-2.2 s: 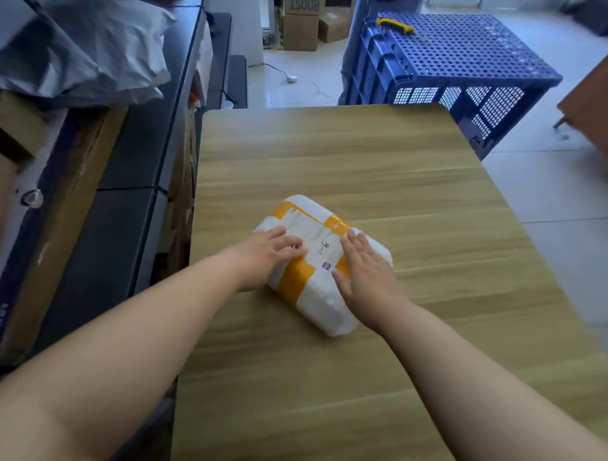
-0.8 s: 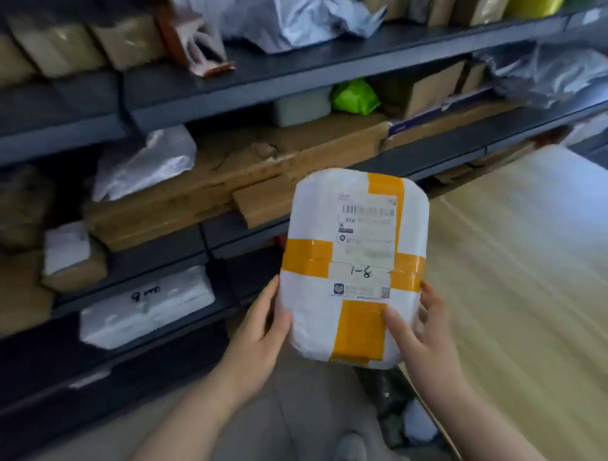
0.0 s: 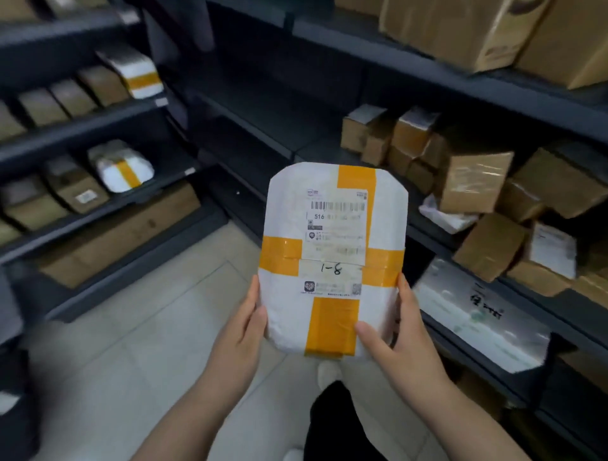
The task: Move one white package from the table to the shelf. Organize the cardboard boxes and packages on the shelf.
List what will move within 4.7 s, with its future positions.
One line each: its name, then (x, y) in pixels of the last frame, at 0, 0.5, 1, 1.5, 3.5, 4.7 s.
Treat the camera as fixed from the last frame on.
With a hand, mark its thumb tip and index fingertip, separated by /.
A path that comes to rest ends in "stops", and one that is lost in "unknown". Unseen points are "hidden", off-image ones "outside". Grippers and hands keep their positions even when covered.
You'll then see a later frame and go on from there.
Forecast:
white foam package with orange tape: (333, 260) (268, 175) (190, 158) (152, 136) (162, 139) (96, 117)
left hand: (262, 303)/(257, 269) (224, 226)/(217, 205) (166, 210)/(154, 190) (130, 169)/(131, 167) (168, 150)/(167, 152) outside
right hand: (352, 322)/(396, 263) (293, 206)/(314, 164) (225, 182)/(234, 147) (169, 150)/(190, 139) (180, 142)/(182, 141) (22, 108)/(14, 90)

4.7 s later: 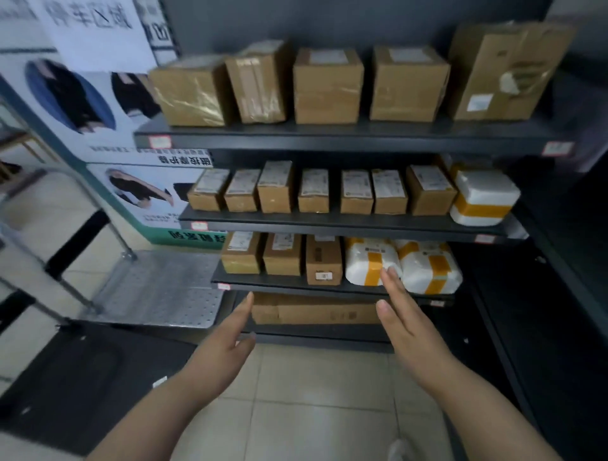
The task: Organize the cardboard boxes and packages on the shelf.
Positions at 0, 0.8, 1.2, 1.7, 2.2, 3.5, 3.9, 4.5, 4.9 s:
left hand: (256, 329)/(254, 286) (232, 167)/(224, 122) (228, 117)/(224, 87) (199, 61)/(199, 42) (197, 81)/(198, 78) (251, 34)/(259, 12) (268, 93)/(278, 62) (337, 48)/(340, 34) (323, 97)/(336, 70)
right hand: (377, 299)/(382, 263) (331, 119)/(336, 84) (291, 54)/(284, 25) (217, 26)/outside (222, 60)/(232, 25) (294, 59)/(309, 30) (301, 64)/(310, 38) (382, 46)/(397, 33) (381, 55)/(391, 47)

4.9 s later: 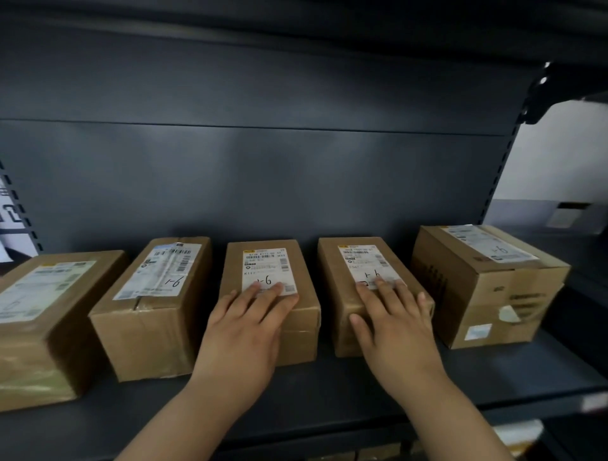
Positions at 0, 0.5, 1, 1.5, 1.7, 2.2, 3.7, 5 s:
left hand: (270, 348)/(286, 305) (275, 327)/(285, 297) (278, 324)/(285, 295) (285, 332)/(289, 288) (267, 370)/(278, 317) outside outside/(137, 444) outside/(283, 438)
right hand: (358, 312)/(359, 273) (488, 259)/(513, 226) (453, 270)/(470, 245) (422, 280)/(444, 243) (359, 311)/(379, 262) outside outside/(198, 421) outside/(321, 425)

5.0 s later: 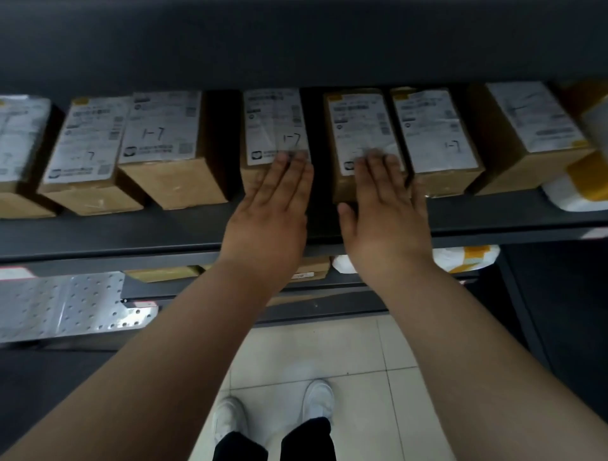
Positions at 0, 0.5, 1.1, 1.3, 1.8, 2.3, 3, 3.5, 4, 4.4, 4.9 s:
left hand: (302, 211)/(304, 157) (310, 203)/(306, 156) (361, 198)/(368, 154) (362, 192)/(380, 139) (406, 191)/(436, 140) (406, 193)/(422, 153) (418, 190)/(455, 139) (410, 192)/(446, 138) (346, 279)/(370, 231) (193, 334)/(204, 298) (153, 294)/(157, 257)
right hand: (344, 197)/(363, 145) (336, 182)/(354, 133) (411, 167)/(430, 125) (418, 165)/(443, 120) (518, 162)/(550, 114) (500, 147)/(537, 96) (567, 180)/outside (559, 174)/outside (391, 279)/(404, 232) (274, 337)/(277, 294) (237, 288)/(237, 256)

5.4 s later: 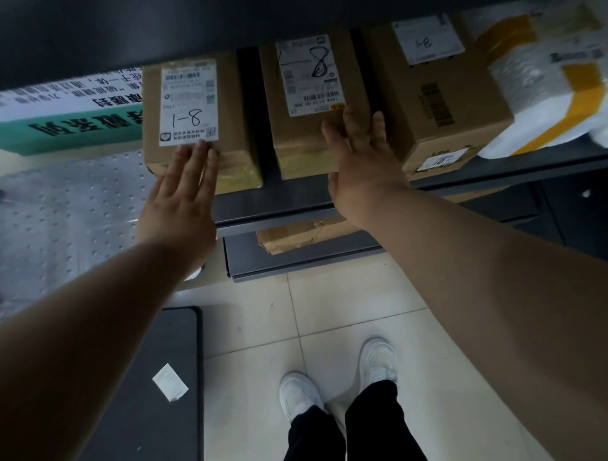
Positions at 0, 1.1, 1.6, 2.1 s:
left hand: (203, 211)/(203, 147) (302, 185)/(324, 115) (470, 172)/(529, 95) (566, 142)/outside
right hand: (338, 169)/(327, 111) (419, 135)/(430, 83) (567, 129)/(585, 85) outside

